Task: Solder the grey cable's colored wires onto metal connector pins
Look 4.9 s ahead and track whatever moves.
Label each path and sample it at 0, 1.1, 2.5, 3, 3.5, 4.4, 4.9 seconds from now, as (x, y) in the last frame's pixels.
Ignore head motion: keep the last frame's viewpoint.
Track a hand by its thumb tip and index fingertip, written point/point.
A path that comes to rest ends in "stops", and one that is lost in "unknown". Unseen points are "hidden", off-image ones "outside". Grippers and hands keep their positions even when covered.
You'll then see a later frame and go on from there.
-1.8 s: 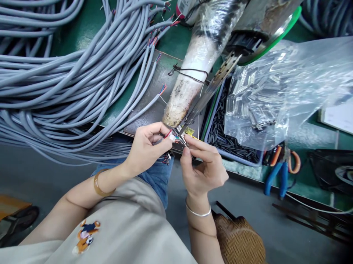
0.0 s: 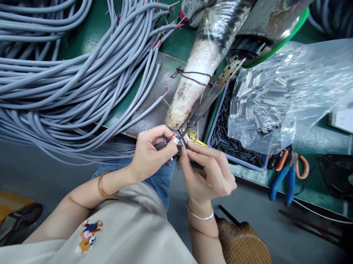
grey cable with metal connector: (178, 139) (170, 151) (175, 138) (179, 136) (177, 138) (179, 136) (181, 147)
thin solder wire: hidden (196, 135) (195, 134) (194, 130) hidden hidden (203, 133)
left hand: (180, 143)/(174, 146) (170, 159)/(169, 154) (171, 145)/(171, 148) (174, 142)/(174, 146) (174, 145)/(174, 148) (175, 140)/(176, 145) (175, 154)/(177, 159)
right hand: (182, 149)/(184, 154) (179, 157)/(180, 162) (179, 150)/(180, 155) (180, 145)/(183, 148) (181, 148)/(183, 153) (180, 145)/(182, 146) (191, 153)/(193, 155)

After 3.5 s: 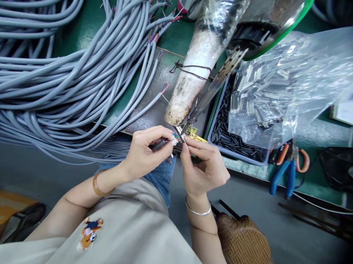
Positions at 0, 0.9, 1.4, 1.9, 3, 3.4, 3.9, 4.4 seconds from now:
grey cable with metal connector: (177, 135) (179, 133) (181, 144) (177, 168) (175, 152) (175, 151) (175, 153) (167, 159)
thin solder wire: hidden hidden (204, 129) (209, 141) hidden hidden (193, 137) (213, 156)
left hand: (175, 142)/(174, 145) (175, 137)/(177, 142) (175, 151)/(178, 156) (170, 172)/(173, 158) (176, 159)/(165, 156) (176, 159)/(166, 155) (170, 159)/(167, 155) (154, 165)/(149, 162)
right hand: (181, 145)/(183, 150) (180, 142)/(183, 143) (191, 150)/(194, 152) (183, 165)/(188, 175) unknown

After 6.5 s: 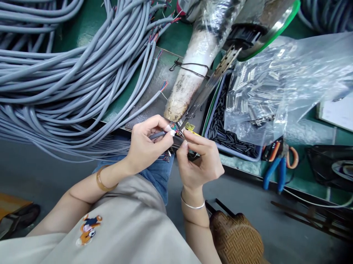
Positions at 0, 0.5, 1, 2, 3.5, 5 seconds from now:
grey cable with metal connector: (176, 130) (176, 130) (176, 128) (176, 147) (172, 157) (173, 148)
thin solder wire: hidden (204, 126) (202, 130) (197, 137) (200, 146) (201, 140)
left hand: (173, 134)/(168, 137) (172, 135)/(167, 136) (174, 131)/(167, 135) (171, 157)/(172, 156) (162, 163)/(171, 158) (171, 156)/(165, 153)
right hand: (183, 141)/(183, 147) (181, 143)/(182, 150) (180, 138)/(181, 141) (183, 155)/(184, 159) (175, 163)/(173, 165) (187, 157)/(183, 157)

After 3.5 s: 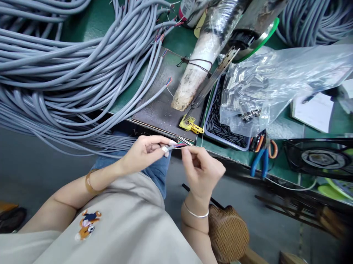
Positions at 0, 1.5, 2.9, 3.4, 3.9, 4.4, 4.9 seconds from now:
grey cable with metal connector: (178, 144) (181, 136) (181, 137) (179, 132) (182, 122) (185, 114) (185, 114)
left hand: (169, 149)/(176, 146) (177, 143)/(170, 142) (176, 146)/(175, 149) (173, 138)/(172, 144) (175, 129)/(175, 135) (176, 122)/(175, 128) (175, 122)/(175, 128)
right hand: (181, 149)/(178, 152) (191, 144)/(187, 145) (184, 147)/(182, 140) (219, 149)/(226, 143) (185, 137)/(185, 141) (187, 129)/(189, 133) (184, 127)/(187, 132)

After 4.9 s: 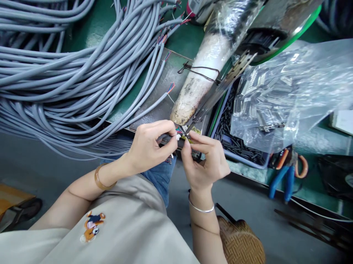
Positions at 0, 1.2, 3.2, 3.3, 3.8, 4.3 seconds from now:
grey cable with metal connector: (181, 131) (180, 132) (142, 172) (142, 172) hidden hidden
grey cable with colored wire ends: (165, 95) (165, 95) (165, 95) (163, 97) (170, 159) (173, 154)
thin solder wire: hidden hidden (232, 175) (225, 175) (201, 142) (202, 133)
left hand: (174, 136)/(173, 143) (174, 137)/(173, 143) (159, 113)/(159, 109) (159, 103)/(160, 100) (172, 169)/(167, 161) (178, 166)/(169, 158)
right hand: (184, 141)/(187, 147) (182, 140)/(184, 145) (238, 247)/(215, 195) (222, 222)/(212, 192) (194, 163)/(188, 163) (179, 155)/(177, 160)

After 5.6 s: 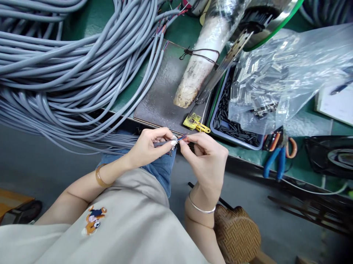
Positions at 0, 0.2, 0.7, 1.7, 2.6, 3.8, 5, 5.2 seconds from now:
thin solder wire: (201, 115) (201, 114) (201, 112) (200, 119) (200, 119) (202, 128) (201, 112) (198, 117)
left hand: (178, 145)/(175, 145) (177, 145)/(176, 147) (182, 143)/(174, 140) (176, 142)/(178, 146) (176, 144)/(179, 146) (177, 143)/(176, 142) (184, 144)/(179, 145) (191, 144)/(177, 146)
right hand: (183, 140)/(181, 143) (185, 141)/(183, 144) (180, 138)/(180, 142) (182, 139)/(184, 143) (182, 139)/(185, 141) (180, 148)/(178, 145) (183, 140)/(182, 143) (187, 139)/(182, 143)

